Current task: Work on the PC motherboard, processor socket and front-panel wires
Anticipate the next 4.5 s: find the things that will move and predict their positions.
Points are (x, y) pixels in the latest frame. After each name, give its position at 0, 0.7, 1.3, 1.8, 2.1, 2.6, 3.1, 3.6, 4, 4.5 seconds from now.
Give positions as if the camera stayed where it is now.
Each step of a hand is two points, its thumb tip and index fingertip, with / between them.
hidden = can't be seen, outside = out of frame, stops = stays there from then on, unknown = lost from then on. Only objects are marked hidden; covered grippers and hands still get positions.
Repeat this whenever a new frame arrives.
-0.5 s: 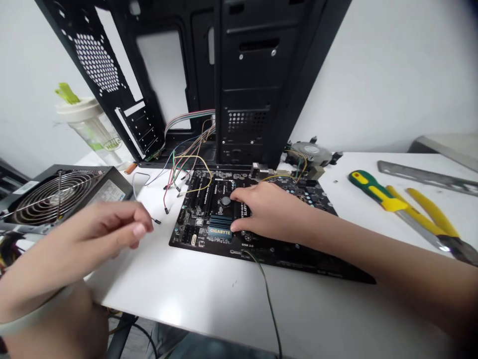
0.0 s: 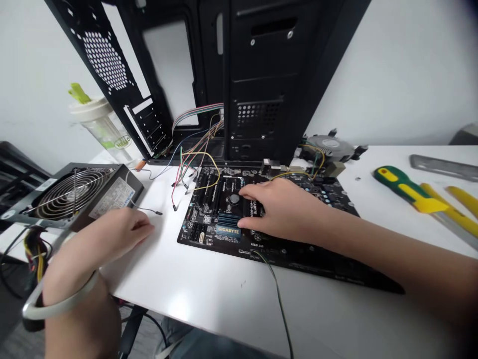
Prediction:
bundle of multicolored front-panel wires: (183, 165) (182, 166) (183, 167) (185, 166) (186, 165) (188, 167) (187, 167) (189, 166) (192, 165) (193, 167)
right hand: (241, 219)/(242, 199) (240, 218)/(240, 202) (240, 218)/(245, 208) stops

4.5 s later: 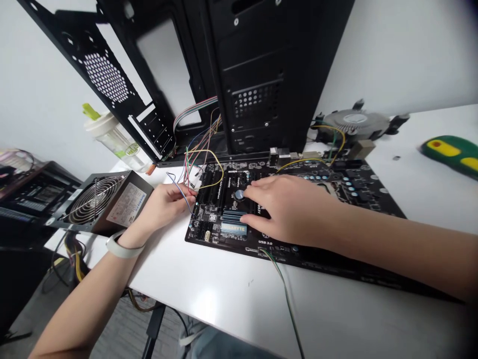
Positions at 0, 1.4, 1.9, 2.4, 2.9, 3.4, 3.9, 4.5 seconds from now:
left hand: (197, 198)/(194, 201) (183, 188)/(186, 195) (185, 185)/(189, 189) (194, 176)/(199, 182) (196, 181)/(201, 183) (200, 186)/(198, 187) (200, 189)/(197, 192) (200, 190)/(194, 196)
right hand: (244, 213)/(252, 206) (243, 214)/(248, 204) (225, 188)/(234, 193) (195, 173)/(198, 180) (210, 143)/(209, 158) (211, 162)/(210, 176) stops

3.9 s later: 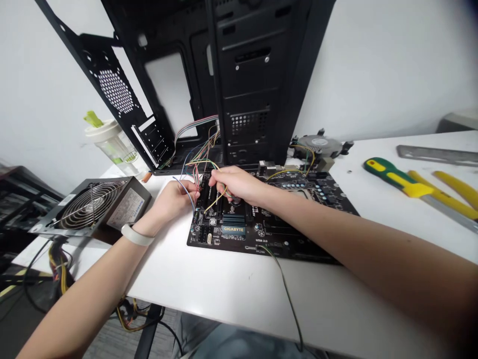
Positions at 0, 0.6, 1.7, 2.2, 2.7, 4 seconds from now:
bundle of multicolored front-panel wires: (199, 172) (198, 173) (198, 169) (196, 169) (192, 165) (191, 159)
left hand: (201, 195)/(197, 198) (200, 196)/(194, 202) (189, 171)/(193, 174) (196, 171)/(193, 174) (204, 179)/(201, 182) (190, 160)/(187, 168)
right hand: (210, 172)/(211, 185) (211, 172)/(212, 185) (212, 163)/(207, 177) (203, 155)/(209, 171) (194, 141)/(190, 155) (213, 150)/(235, 170)

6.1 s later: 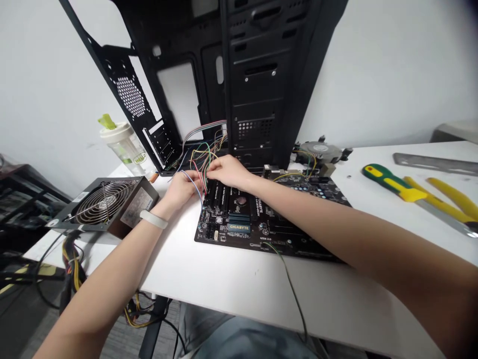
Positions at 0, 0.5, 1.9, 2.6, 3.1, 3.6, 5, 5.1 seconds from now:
right hand: (208, 175)/(205, 178) (207, 176)/(204, 176) (215, 176)/(208, 178) (214, 177)/(206, 178) (215, 177)/(208, 177) (216, 141)/(216, 168) (209, 182)/(206, 181) (208, 183)/(205, 181)

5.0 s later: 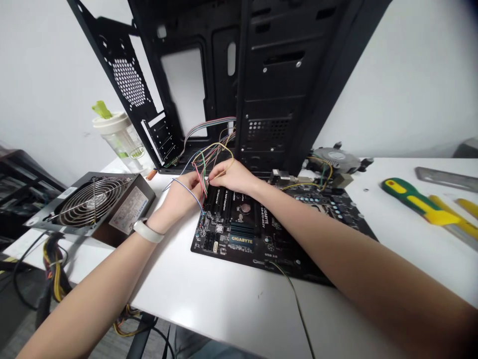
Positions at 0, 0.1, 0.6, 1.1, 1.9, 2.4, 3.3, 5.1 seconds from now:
left hand: (208, 183)/(203, 191) (207, 183)/(203, 193) (207, 183)/(202, 194) (208, 184)/(203, 194) (207, 184)/(201, 194) (207, 185)/(202, 195) (201, 194)/(199, 197) (208, 171)/(208, 179)
right hand: (210, 185)/(207, 182) (210, 186)/(207, 183) (210, 185)/(205, 181) (212, 184)/(206, 184) (212, 183)/(204, 182) (211, 185)/(204, 181) (211, 186)/(205, 186) (218, 165)/(213, 146)

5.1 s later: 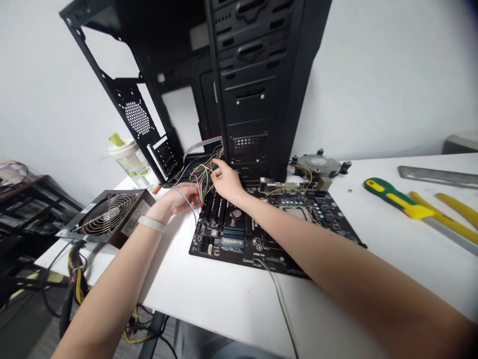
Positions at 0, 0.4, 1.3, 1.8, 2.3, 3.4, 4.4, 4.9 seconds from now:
left hand: (205, 183)/(205, 190) (209, 179)/(208, 188) (218, 195)/(208, 193) (219, 185)/(205, 193) (216, 187)/(204, 193) (207, 188)/(201, 194) (206, 178)/(203, 192) (203, 177)/(203, 193)
right hand: (214, 177)/(209, 162) (215, 180)/(209, 167) (213, 184)/(205, 184) (213, 183)/(207, 186) (213, 183)/(206, 185) (211, 183)/(207, 181) (210, 188)/(204, 189) (211, 187)/(204, 187)

